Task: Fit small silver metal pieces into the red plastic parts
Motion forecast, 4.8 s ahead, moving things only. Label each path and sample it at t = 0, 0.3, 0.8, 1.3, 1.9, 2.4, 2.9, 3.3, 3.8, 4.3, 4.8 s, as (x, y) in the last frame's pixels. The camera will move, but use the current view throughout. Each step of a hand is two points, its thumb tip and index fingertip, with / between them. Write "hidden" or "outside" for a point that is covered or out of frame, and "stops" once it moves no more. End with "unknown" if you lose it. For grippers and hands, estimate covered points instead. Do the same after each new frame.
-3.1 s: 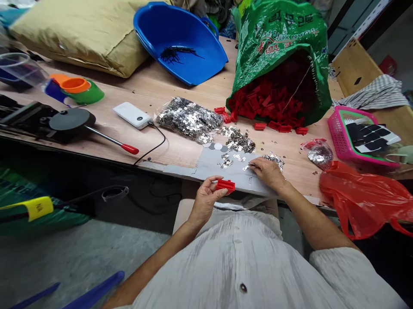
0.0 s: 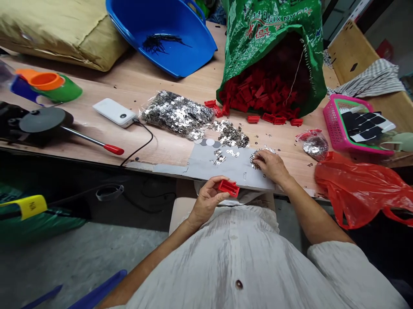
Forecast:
red plastic part: (228, 188) (228, 182) (227, 177) (229, 180) (224, 177) (224, 177) (218, 175) (224, 183) (223, 182) (220, 189) hidden
left hand: (229, 193)/(227, 180) (228, 185)/(227, 172) (228, 179)/(229, 165) (232, 184)/(231, 168) (230, 182)/(232, 171) (230, 183)/(232, 173) (226, 178)/(222, 171) (221, 173)/(222, 179) (219, 173)/(222, 178) (223, 183)/(220, 189) (223, 195)/(221, 189)
right hand: (256, 161)/(255, 161) (257, 161)/(255, 161) (235, 183)/(236, 184) (241, 184)/(238, 174) (238, 182)/(233, 180) (237, 181)/(232, 181) (239, 180)/(234, 174) (232, 186)/(224, 176) (231, 185)/(225, 177) (243, 162)/(237, 156) (255, 123)/(256, 117)

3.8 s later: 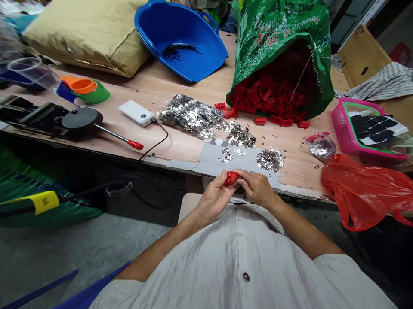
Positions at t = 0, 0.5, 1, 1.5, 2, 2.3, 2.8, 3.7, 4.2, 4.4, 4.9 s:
red plastic part: (260, 121) (260, 121) (260, 121) (227, 174) (226, 178) (228, 180) (229, 181) (226, 176) (229, 178) (230, 179) (231, 180)
small silver metal piece: hidden hidden hidden hidden hidden hidden (244, 156) (236, 173) (236, 173) (237, 175) hidden
left hand: (227, 169)/(230, 173) (230, 179)/(227, 184) (230, 190)/(228, 185) (233, 176)/(231, 168) (232, 184)/(228, 172) (234, 186)/(231, 174) (236, 187)/(232, 175) (235, 182)/(230, 170) (237, 183)/(233, 171) (238, 185)/(235, 172) (240, 185)/(236, 173)
right hand: (238, 180)/(232, 173) (250, 160)/(244, 154) (262, 124)/(263, 118) (236, 176)/(236, 177) (243, 155)/(243, 155) (246, 156)/(245, 157) (244, 157)/(246, 155) (238, 174)/(236, 175) (240, 176)/(235, 177) (240, 177)/(234, 178) (241, 176)/(244, 176)

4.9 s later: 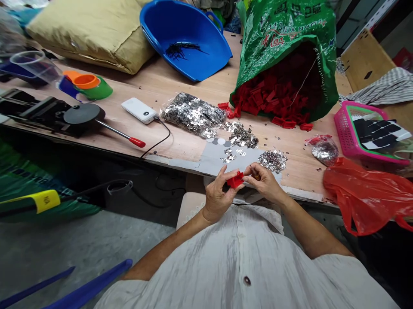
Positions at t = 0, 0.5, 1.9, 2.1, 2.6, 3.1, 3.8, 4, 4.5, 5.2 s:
small yellow-handled screwdriver: hidden (250, 180) hidden (260, 165) (260, 173) (257, 175) (260, 176) (260, 176) (258, 175) (248, 179)
left hand: (243, 186)/(240, 174) (244, 191)/(243, 180) (242, 184)/(237, 175) (247, 186)/(242, 174) (248, 186)/(243, 174) (248, 184)/(243, 173) (248, 185)/(244, 172) (249, 186)/(247, 174) (248, 185)/(245, 173) (239, 178)/(243, 168)
right hand: (244, 177)/(247, 176) (242, 185)/(247, 183) (261, 161)/(260, 160) (251, 168)/(248, 166) (249, 172)/(248, 173) (246, 174)/(248, 176) (250, 175)/(250, 175) (250, 175)/(250, 175) (250, 176)/(249, 175) (250, 180)/(246, 177)

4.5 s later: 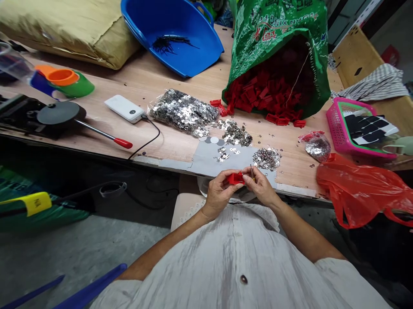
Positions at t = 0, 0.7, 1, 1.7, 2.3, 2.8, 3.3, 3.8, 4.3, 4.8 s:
red plastic part: (236, 179) (230, 172) (230, 170) (230, 171) (231, 178) (229, 178) (227, 177) (227, 178) (221, 189) hidden
small yellow-handled screwdriver: (252, 174) (243, 179) (241, 178) (238, 178) hidden hidden hidden hidden hidden hidden
left hand: (242, 185)/(238, 173) (233, 178)/(236, 167) (234, 178)/(237, 169) (234, 179)/(236, 171) (227, 171)/(228, 176) (225, 172)/(226, 176) (223, 171)/(221, 177) (223, 173)/(220, 178) (225, 186)/(220, 188) (233, 195)/(235, 193)
right hand: (244, 175)/(243, 174) (244, 179)/(240, 177) (243, 179)/(238, 177) (239, 179)/(236, 178) (239, 183)/(230, 172) (242, 176)/(235, 176) (236, 178)/(235, 188) (234, 180)/(235, 190) (260, 144)/(259, 146) (271, 123)/(267, 119)

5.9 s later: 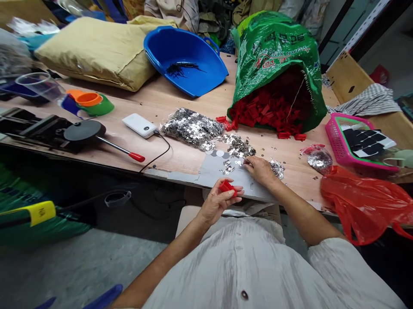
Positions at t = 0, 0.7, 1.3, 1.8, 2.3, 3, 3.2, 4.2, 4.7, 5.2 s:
red plastic part: (228, 188) (233, 189) (235, 193) (236, 193) (238, 194) (239, 198) (237, 192) (240, 191) stops
small silver metal piece: (243, 165) (242, 180) (243, 183) (244, 185) (246, 182) (246, 182) (245, 185) (246, 187) hidden hidden
left hand: (235, 191)/(231, 182) (243, 182)/(240, 183) (244, 185)/(241, 186) (245, 185)/(242, 187) (247, 186)/(244, 187) (243, 183)/(243, 185) (234, 177)/(241, 184) (245, 197)/(243, 184) stops
right hand: (245, 165)/(244, 165) (247, 180)/(245, 181) (249, 183)/(246, 185) (250, 184)/(246, 185) (251, 183)/(248, 183) (252, 183)/(249, 183) (251, 185)/(249, 185) (251, 191)/(248, 190) (250, 194)/(244, 193) (250, 193)/(245, 195)

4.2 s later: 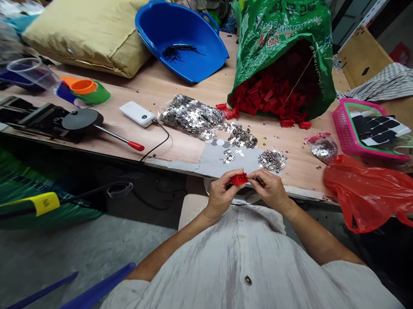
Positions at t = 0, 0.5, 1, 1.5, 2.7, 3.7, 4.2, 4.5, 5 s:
red plastic part: (239, 179) (239, 182) (239, 182) (241, 182) (233, 175) stops
small yellow-handled screwdriver: hidden hidden hidden (260, 174) (256, 172) hidden hidden (238, 178) (236, 179)
left hand: (245, 185)/(243, 173) (245, 187)/(245, 176) (245, 188)/(244, 176) (245, 189)/(244, 177) (236, 182)/(239, 171) (234, 178)/(239, 168) (232, 178)/(239, 167) (234, 179)/(238, 168) (234, 180)/(237, 170)
right hand: (251, 180)/(248, 179) (250, 182)/(244, 181) (250, 182)/(245, 183) (250, 179)/(253, 180) (254, 174)/(248, 170) (237, 178)/(235, 177) (236, 177)/(231, 176) (240, 177)/(237, 176) (240, 179)/(238, 180)

